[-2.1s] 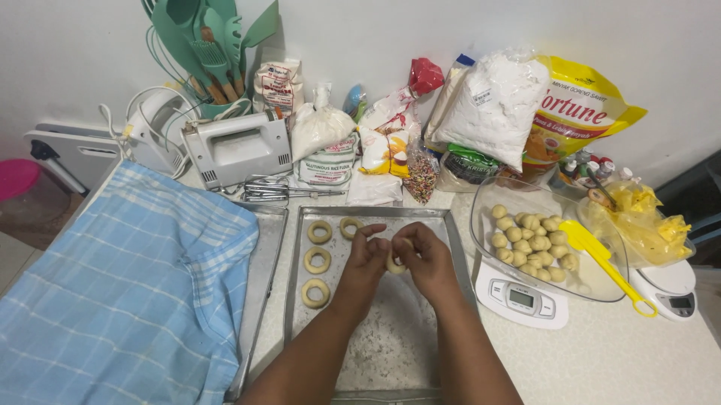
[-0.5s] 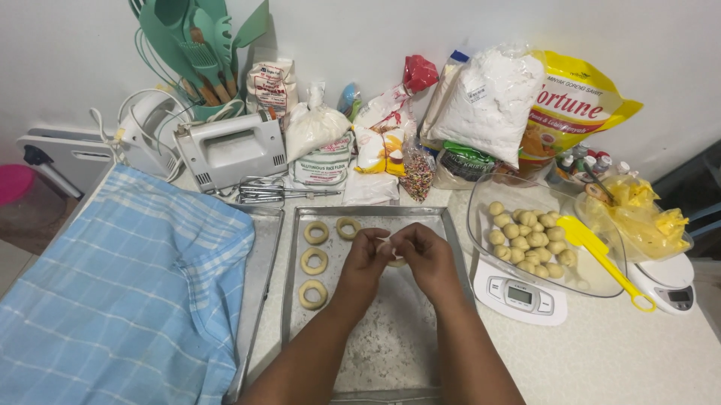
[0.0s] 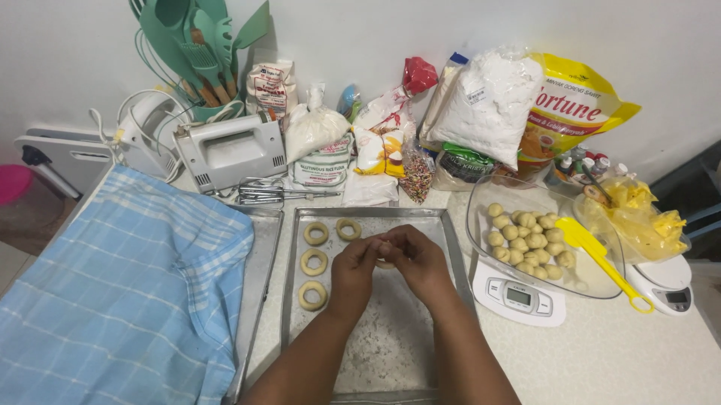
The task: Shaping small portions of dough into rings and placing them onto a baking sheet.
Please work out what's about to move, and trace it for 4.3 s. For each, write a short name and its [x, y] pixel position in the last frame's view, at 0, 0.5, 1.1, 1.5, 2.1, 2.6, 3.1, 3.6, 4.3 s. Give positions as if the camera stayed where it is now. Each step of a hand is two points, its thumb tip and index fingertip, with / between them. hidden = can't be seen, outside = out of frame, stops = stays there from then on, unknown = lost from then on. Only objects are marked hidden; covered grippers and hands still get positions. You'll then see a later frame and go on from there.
pale dough ring: [385, 254] [383, 253] [390, 248] [354, 227] [360, 255] [357, 263] stops
pale dough piece (ball, then ring): [502, 220] [502, 220] [502, 220] [502, 220] [502, 220] [502, 220] [502, 220] [497, 205] [490, 187]
left hand: [375, 239]/[387, 241] [369, 234]/[375, 236] [383, 240]/[383, 231] [349, 221]/[353, 207] [356, 260]/[363, 240] [333, 238]/[343, 216] [371, 261]/[366, 245] [362, 250]/[358, 234] [374, 219]/[376, 204]
right hand: [381, 246]/[382, 240] [382, 244]/[383, 236] [397, 237]/[397, 220] [395, 251]/[389, 244] [397, 259]/[390, 255] [397, 260]/[390, 254] [388, 261]/[378, 253] [517, 232]/[516, 230] [490, 198]/[499, 196]

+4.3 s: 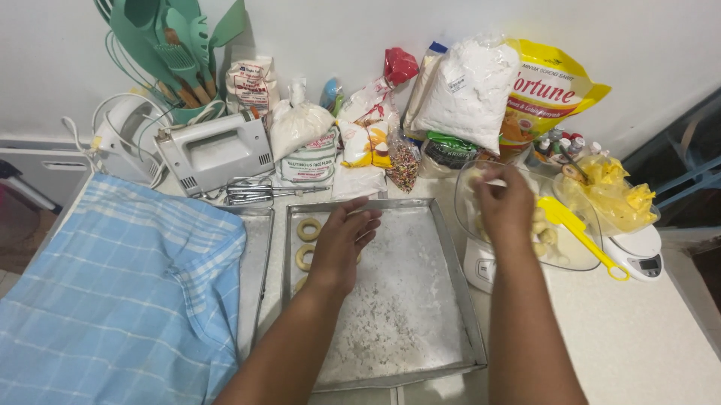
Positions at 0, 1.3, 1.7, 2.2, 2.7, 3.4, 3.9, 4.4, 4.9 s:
pale dough piece (ball, then ring): [475, 177] [368, 226] [359, 226] [357, 227] [370, 228] [367, 231] [363, 228] [365, 223] [363, 230]
left hand: [366, 214]/[365, 199] [370, 231]/[367, 222] [356, 229]/[357, 211] [359, 229]/[358, 219] [371, 235]/[366, 226] [371, 227]/[370, 219] [359, 220]/[357, 225] [362, 222]/[361, 216] [364, 223]/[366, 217]
right hand: [475, 186]/[484, 183] [378, 225]/[377, 216] [372, 226]/[370, 218] [363, 237]/[361, 215] [379, 226]/[376, 214] [378, 227]/[368, 226] [375, 229]/[367, 222] [375, 227]/[367, 211] [377, 224]/[371, 218]

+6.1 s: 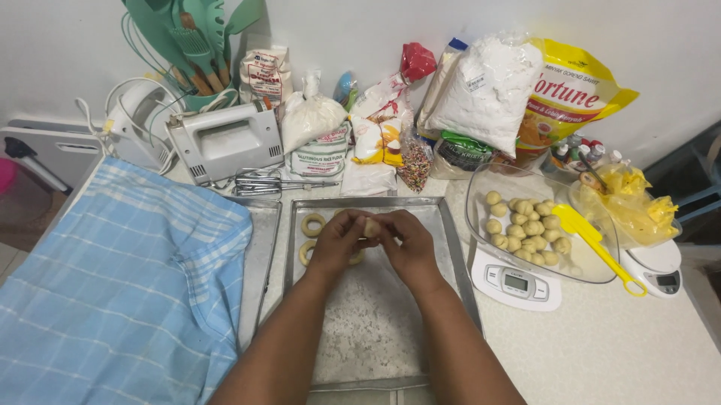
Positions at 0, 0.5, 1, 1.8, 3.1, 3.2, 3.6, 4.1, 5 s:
left hand: [365, 216]/[374, 214] [364, 214]/[378, 218] [378, 223]/[380, 217] [384, 231]/[380, 217] [379, 229]/[373, 218] [379, 228]/[373, 218] [373, 221]/[372, 221] stops

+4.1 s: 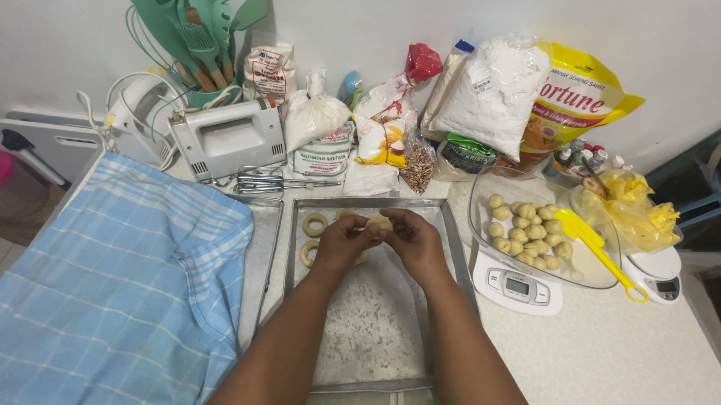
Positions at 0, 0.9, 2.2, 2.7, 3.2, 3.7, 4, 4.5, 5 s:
left hand: [378, 224]/[376, 221] [378, 222]/[375, 222] [377, 222]/[385, 230] [372, 223]/[381, 231] [379, 225]/[378, 232] [378, 224]/[378, 233] [381, 224]/[382, 233] [376, 223]/[375, 236] [371, 220]/[373, 231]
right hand: [378, 233]/[382, 213] [380, 230]/[381, 227] [382, 227]/[380, 231] [384, 228]/[379, 232] [379, 232]/[379, 230] [387, 235]/[395, 205] [387, 238]/[391, 205] [384, 236]/[386, 201] [383, 238]/[385, 200]

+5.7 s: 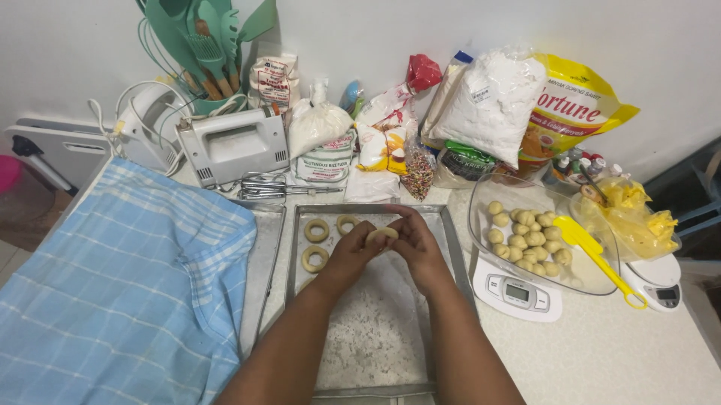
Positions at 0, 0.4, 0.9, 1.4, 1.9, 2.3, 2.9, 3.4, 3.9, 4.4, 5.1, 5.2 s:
left hand: [384, 233]/[379, 244] [372, 228]/[374, 237] [364, 223]/[369, 235] [375, 226]/[374, 234] [367, 230]/[374, 224] [375, 232]/[373, 225] [370, 230]/[372, 221] [369, 231]/[369, 217] [375, 233]/[373, 217] [376, 235]/[374, 219] [383, 238]/[379, 224] [372, 231]/[372, 218]
right hand: [388, 240]/[387, 205] [381, 236]/[378, 224] [379, 234]/[378, 227] [381, 236]/[383, 233] [387, 233]/[387, 227] [384, 234]/[382, 228] [385, 237]/[381, 225] [382, 237]/[379, 220] [380, 235]/[378, 220] [379, 238]/[376, 224] [387, 229]/[385, 223] [388, 231]/[382, 225]

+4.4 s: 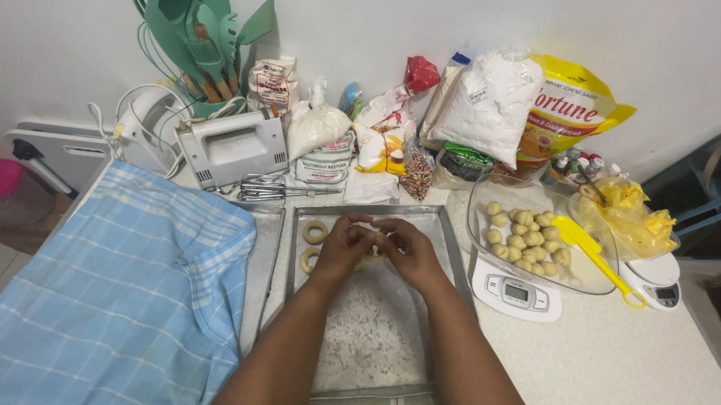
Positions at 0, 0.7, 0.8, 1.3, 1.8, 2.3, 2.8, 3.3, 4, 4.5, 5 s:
pale dough piece (ball, then ring): [375, 245] [380, 239] [377, 238] [382, 238] [384, 240] [378, 240] [390, 239] [382, 230] stops
small dough ball: [493, 236] [493, 236] [493, 236] [493, 236] [493, 236] [493, 236] [493, 236] [493, 236] [493, 236] [493, 236] [474, 209]
left hand: [375, 236]/[373, 219] [382, 238]/[377, 225] [371, 232]/[371, 219] [371, 232]/[372, 217] [371, 234]/[373, 213] [366, 228]/[369, 210] [326, 212]/[325, 204] [332, 213]/[332, 205] stops
right hand: [377, 238]/[375, 225] [386, 230]/[384, 223] [386, 231]/[381, 226] [391, 229]/[388, 223] [387, 229]/[385, 225] [377, 236]/[377, 222] [388, 228]/[387, 230] [380, 222]/[381, 222] [381, 235]/[373, 226] [523, 199]/[524, 195] [487, 238]/[492, 230]

